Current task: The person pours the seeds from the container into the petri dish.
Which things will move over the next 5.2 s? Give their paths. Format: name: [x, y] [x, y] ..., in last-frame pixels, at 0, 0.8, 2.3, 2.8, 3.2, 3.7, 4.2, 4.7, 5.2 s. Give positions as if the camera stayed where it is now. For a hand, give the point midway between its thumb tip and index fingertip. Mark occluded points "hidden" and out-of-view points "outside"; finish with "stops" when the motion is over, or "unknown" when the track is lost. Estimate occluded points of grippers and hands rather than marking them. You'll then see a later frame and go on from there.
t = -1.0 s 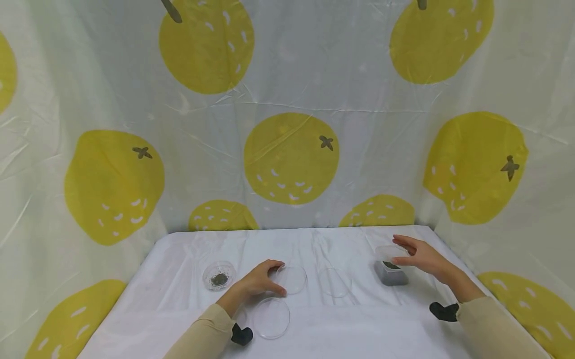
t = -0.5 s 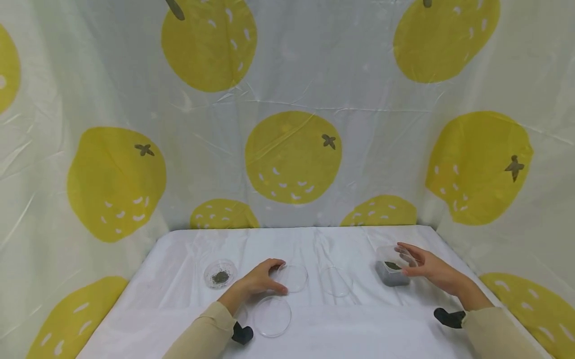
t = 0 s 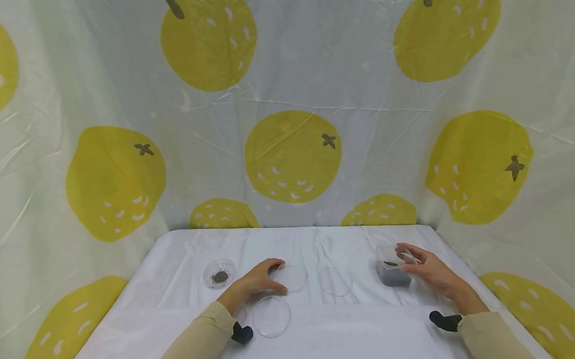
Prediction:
clear square seed container: [394, 265] [374, 252] [320, 248] [309, 251] [303, 252] [301, 254] [299, 255] stops
right hand: [407, 257] [384, 242] [327, 244] [314, 251] [308, 252] [305, 254] [303, 256] stops

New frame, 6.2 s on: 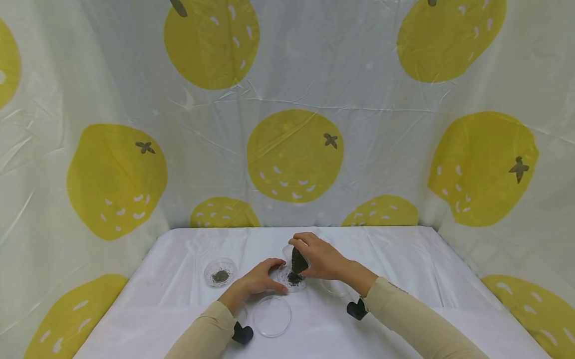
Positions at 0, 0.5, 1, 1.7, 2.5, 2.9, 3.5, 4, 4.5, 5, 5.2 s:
clear square seed container: [297, 259] [297, 259] [298, 259] [302, 252] [313, 246] [321, 246] [336, 246] [362, 253] [392, 262] [399, 270] [399, 270]
right hand: [302, 261] [301, 261] [302, 259] [307, 252] [320, 240] [329, 236] [347, 237] [373, 243] [405, 252] [414, 262] [414, 262]

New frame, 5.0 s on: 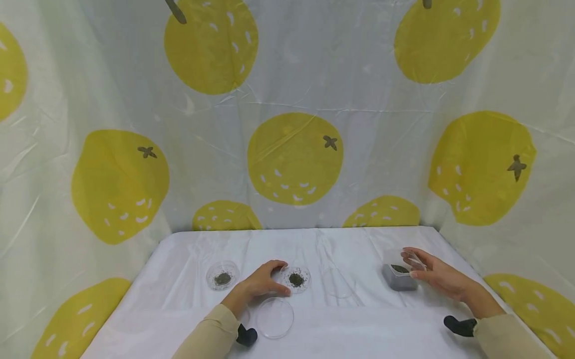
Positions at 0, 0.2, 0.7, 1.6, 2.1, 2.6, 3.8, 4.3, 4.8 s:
clear petri dish lid: [339, 283] [339, 283] [339, 283] [339, 283] [339, 283] [339, 283] [329, 281] [325, 277] [320, 272]
right hand: [414, 263] [415, 262] [415, 253] [385, 235] [362, 249] [355, 270] [339, 282] [335, 274] [328, 269]

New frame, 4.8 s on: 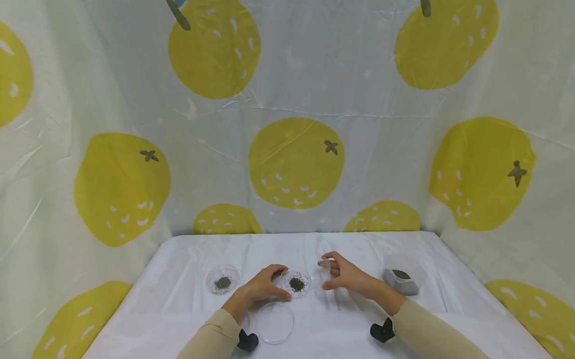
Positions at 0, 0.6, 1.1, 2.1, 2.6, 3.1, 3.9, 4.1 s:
clear petri dish lid: [321, 276] [310, 271] [302, 272] [293, 279] stops
left hand: [295, 285] [295, 284] [295, 285] [295, 286] [294, 286] [294, 286] [279, 269] [267, 264]
right hand: [328, 273] [317, 271] [311, 270] [300, 281] [298, 283] [299, 283] [312, 266] [319, 260]

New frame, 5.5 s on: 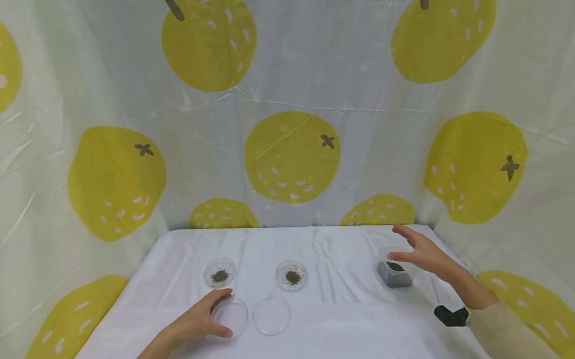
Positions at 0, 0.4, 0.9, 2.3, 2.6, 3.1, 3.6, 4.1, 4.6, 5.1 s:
clear square seed container: [395, 268] [395, 268] [396, 268] [392, 264] [384, 257] [371, 252] [351, 253] [338, 253] [321, 255] [310, 258]
left hand: [236, 313] [234, 319] [228, 319] stops
right hand: [398, 241] [411, 254] [412, 260] [403, 255] [397, 250] [381, 245] [361, 246] [346, 246] [330, 249] [319, 252]

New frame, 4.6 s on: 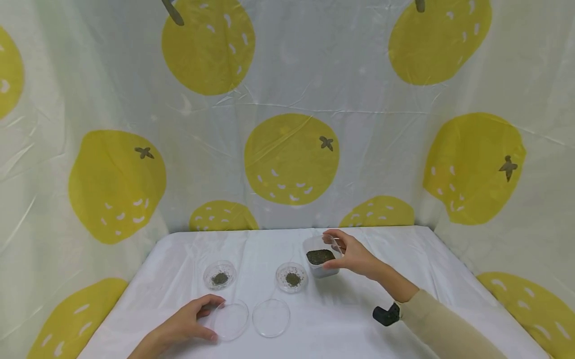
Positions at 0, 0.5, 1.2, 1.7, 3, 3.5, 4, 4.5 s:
clear square seed container: [321, 256] [310, 259] [292, 262] [273, 266] [252, 279] [246, 283] [244, 284] [242, 287]
right hand: [330, 250] [318, 253] [300, 256] [280, 262] [256, 279] [251, 282] [247, 285] [245, 288]

